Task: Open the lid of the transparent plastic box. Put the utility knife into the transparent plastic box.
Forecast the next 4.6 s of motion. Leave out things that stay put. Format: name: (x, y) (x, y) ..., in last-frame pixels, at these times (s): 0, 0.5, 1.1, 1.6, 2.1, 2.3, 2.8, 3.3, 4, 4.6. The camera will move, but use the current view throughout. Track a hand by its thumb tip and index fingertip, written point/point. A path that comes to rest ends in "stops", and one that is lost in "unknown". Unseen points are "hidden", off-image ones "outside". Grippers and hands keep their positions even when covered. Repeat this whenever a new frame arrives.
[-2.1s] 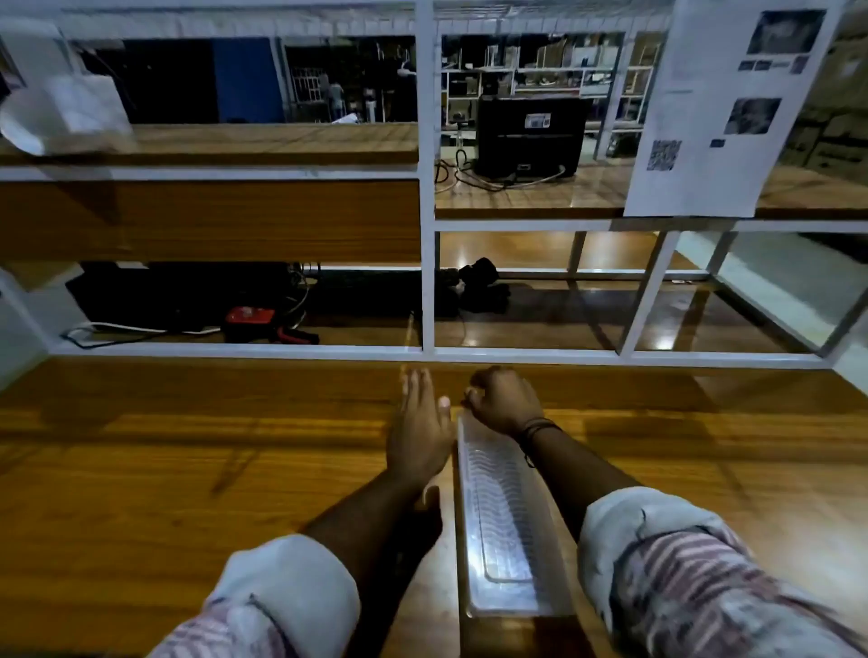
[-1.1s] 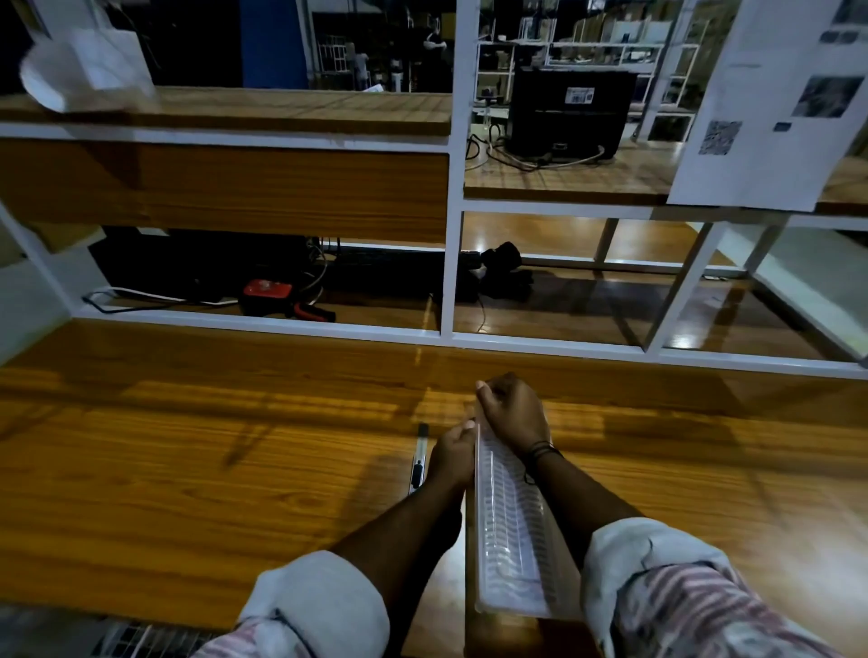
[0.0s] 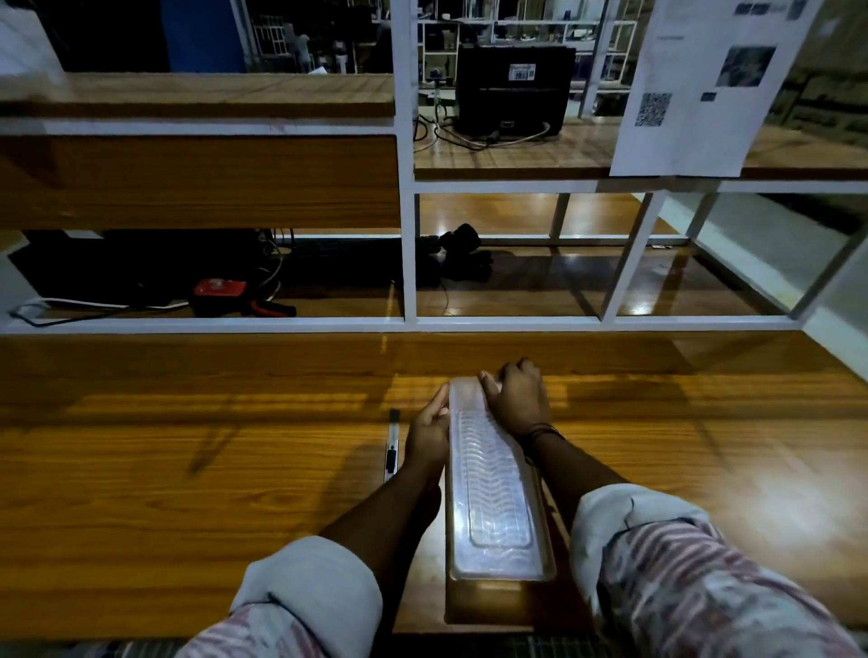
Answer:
transparent plastic lid: (494, 465) (493, 453) (486, 448) (491, 457) (563, 448) (563, 473) stops
silver and black utility knife: (392, 446) (392, 446) (392, 446) (392, 446) (392, 446) (392, 446) (392, 446) (392, 446) (392, 446) (380, 461)
left hand: (452, 419)/(445, 393) (448, 405)/(439, 390) (439, 424)/(453, 423) (450, 436)/(452, 425) (457, 444)/(450, 431) (463, 449)/(451, 433) (453, 453)/(444, 436) (408, 457)/(401, 452) (367, 480)/(363, 484) (368, 480)/(369, 486)
right hand: (482, 373)/(497, 384) (488, 357)/(497, 371) (442, 383)/(502, 351) (436, 397)/(482, 387) (559, 365)/(541, 374) (571, 394)/(555, 401) (583, 441)/(578, 425) (509, 397)/(505, 391) (382, 462)/(383, 452) (381, 462)/(389, 464)

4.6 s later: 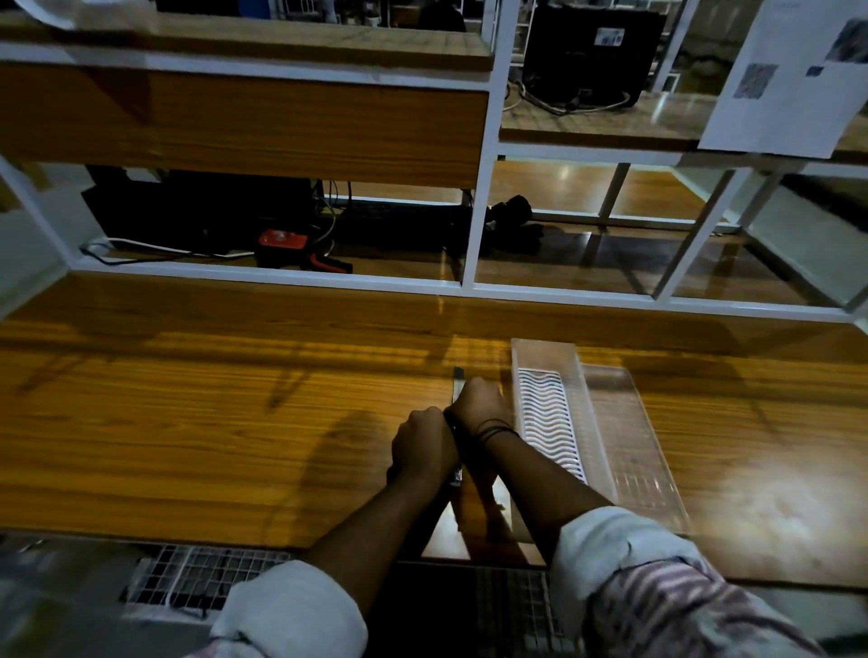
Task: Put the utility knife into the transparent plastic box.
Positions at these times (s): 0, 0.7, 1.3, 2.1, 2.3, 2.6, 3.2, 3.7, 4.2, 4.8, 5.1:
silver and black utility knife: (456, 408) (458, 396) (509, 372) (558, 387) (561, 389) (559, 392) (561, 397) (566, 390) (564, 396) (556, 407) (546, 419)
left hand: (441, 426)/(441, 432) (460, 420)/(453, 427) (500, 395)/(508, 396) (544, 419)/(544, 417) (547, 417)/(555, 416) (546, 414)/(562, 411) (547, 421)/(555, 418) (561, 404)/(566, 407) (554, 412)/(561, 414) (529, 416)/(525, 402) (528, 419)/(520, 407)
right hand: (451, 411)/(463, 413) (446, 407)/(459, 413) (509, 348)/(502, 363) (557, 371)/(550, 372) (559, 380)/(551, 378) (561, 396)/(551, 385) (560, 416)/(553, 388) (572, 406)/(556, 393) (565, 408)/(558, 394) (557, 418)/(558, 421) (554, 414)/(554, 413)

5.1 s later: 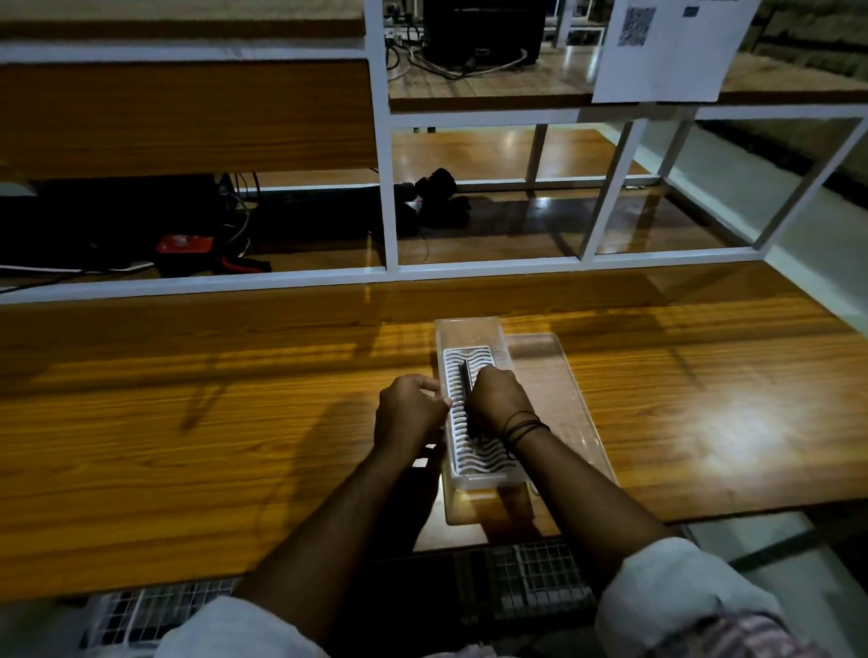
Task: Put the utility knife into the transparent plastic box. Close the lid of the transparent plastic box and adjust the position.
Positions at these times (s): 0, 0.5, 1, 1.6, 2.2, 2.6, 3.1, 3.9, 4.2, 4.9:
transparent plastic lid: (555, 404) (555, 404) (553, 406) (549, 406) (551, 388) (506, 388) (496, 404) (480, 391) stops
left hand: (449, 402)/(442, 391) (446, 405)/(444, 391) (447, 405)/(451, 395) (439, 409)/(449, 401) (441, 412)/(449, 403) (450, 399)/(444, 369) (446, 400)/(450, 377) (449, 409)/(448, 382) (445, 413)/(436, 391) (449, 475)/(440, 469)
right hand: (477, 392)/(479, 391) (505, 385)/(500, 390) (552, 408)/(580, 403) (533, 416)/(584, 399) (551, 377)/(545, 365) (480, 387)/(490, 360) (482, 398)/(500, 363) (476, 395)/(506, 357) (476, 396)/(507, 360) (522, 464)/(521, 461)

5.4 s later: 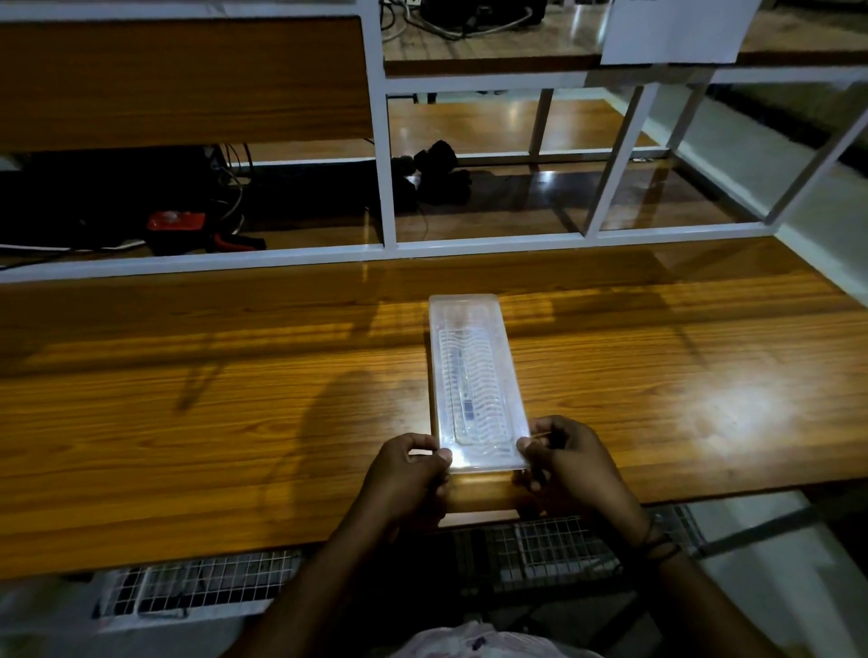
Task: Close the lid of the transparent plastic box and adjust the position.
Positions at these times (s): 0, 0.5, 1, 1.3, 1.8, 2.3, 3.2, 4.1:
left hand: (446, 453)/(440, 450) (433, 357)/(431, 371) (431, 294)/(428, 307) (435, 294)/(431, 307) (437, 295)/(432, 309) (424, 332)/(425, 355) (445, 407)/(445, 416) (445, 410)/(447, 420)
right hand: (521, 445)/(526, 440) (509, 333)/(515, 333) (493, 291)/(497, 301) (486, 289)/(500, 300) (485, 289)/(491, 305) (499, 324)/(510, 340) (512, 387)/(509, 399) (514, 390)/(510, 408)

